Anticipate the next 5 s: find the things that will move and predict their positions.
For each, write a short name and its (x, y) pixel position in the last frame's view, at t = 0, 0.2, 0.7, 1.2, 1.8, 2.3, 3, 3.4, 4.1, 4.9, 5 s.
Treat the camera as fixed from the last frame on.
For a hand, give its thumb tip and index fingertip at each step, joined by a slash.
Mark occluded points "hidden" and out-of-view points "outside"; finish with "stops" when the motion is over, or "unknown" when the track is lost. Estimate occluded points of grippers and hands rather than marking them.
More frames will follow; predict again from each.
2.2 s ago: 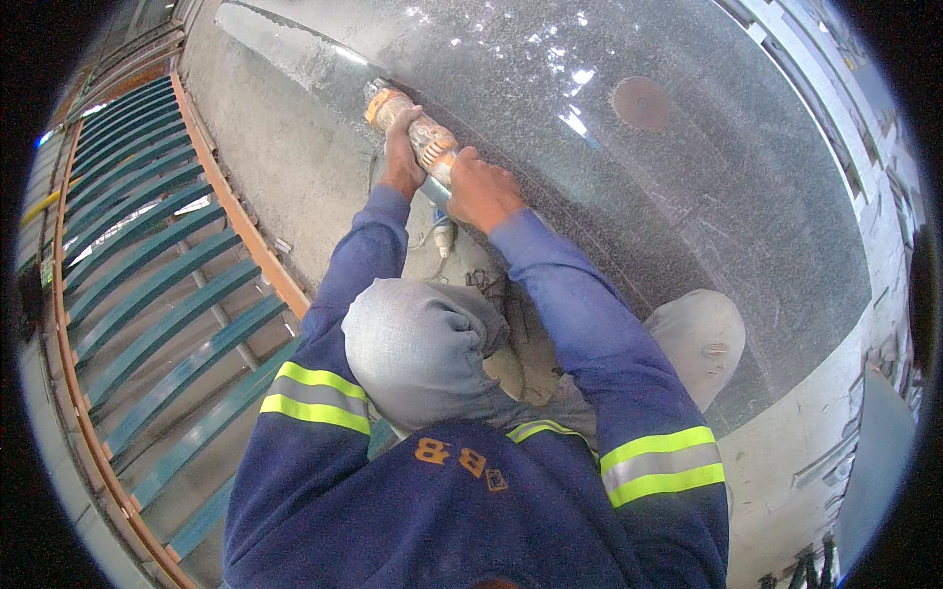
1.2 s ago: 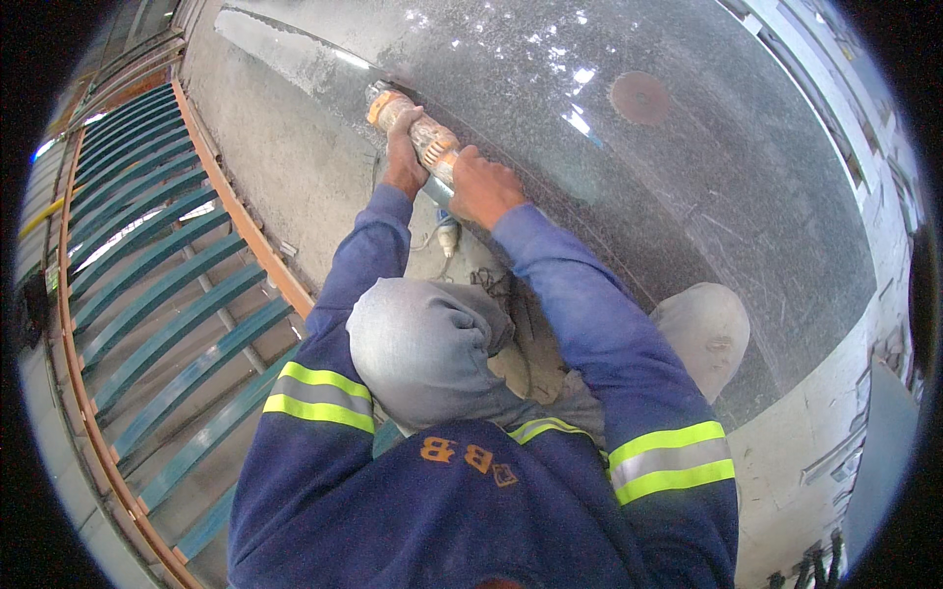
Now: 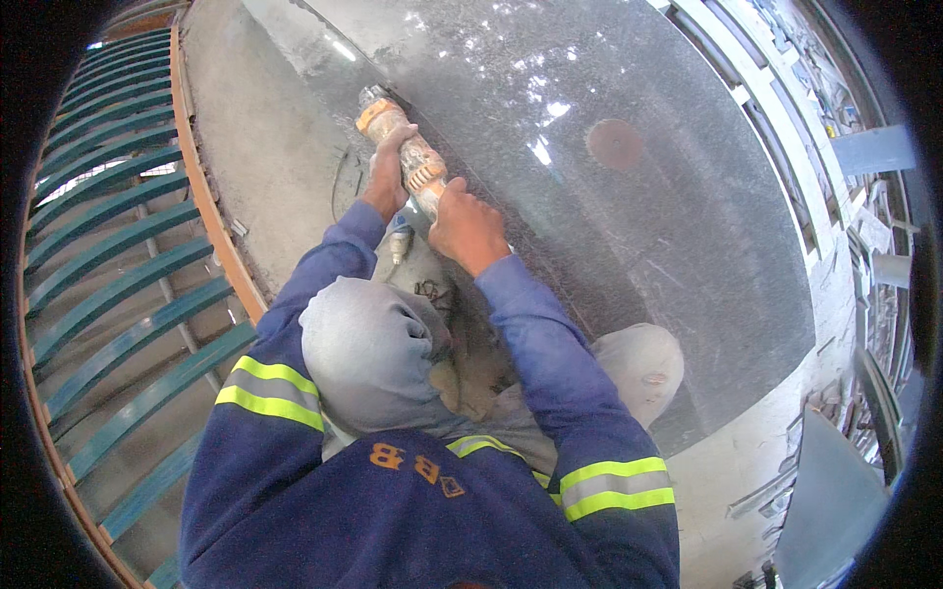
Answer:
left hand: (414, 127)/(418, 134) (414, 126)/(419, 135) (412, 125)/(416, 131) (411, 124)/(416, 131) (400, 113)/(407, 117) stops

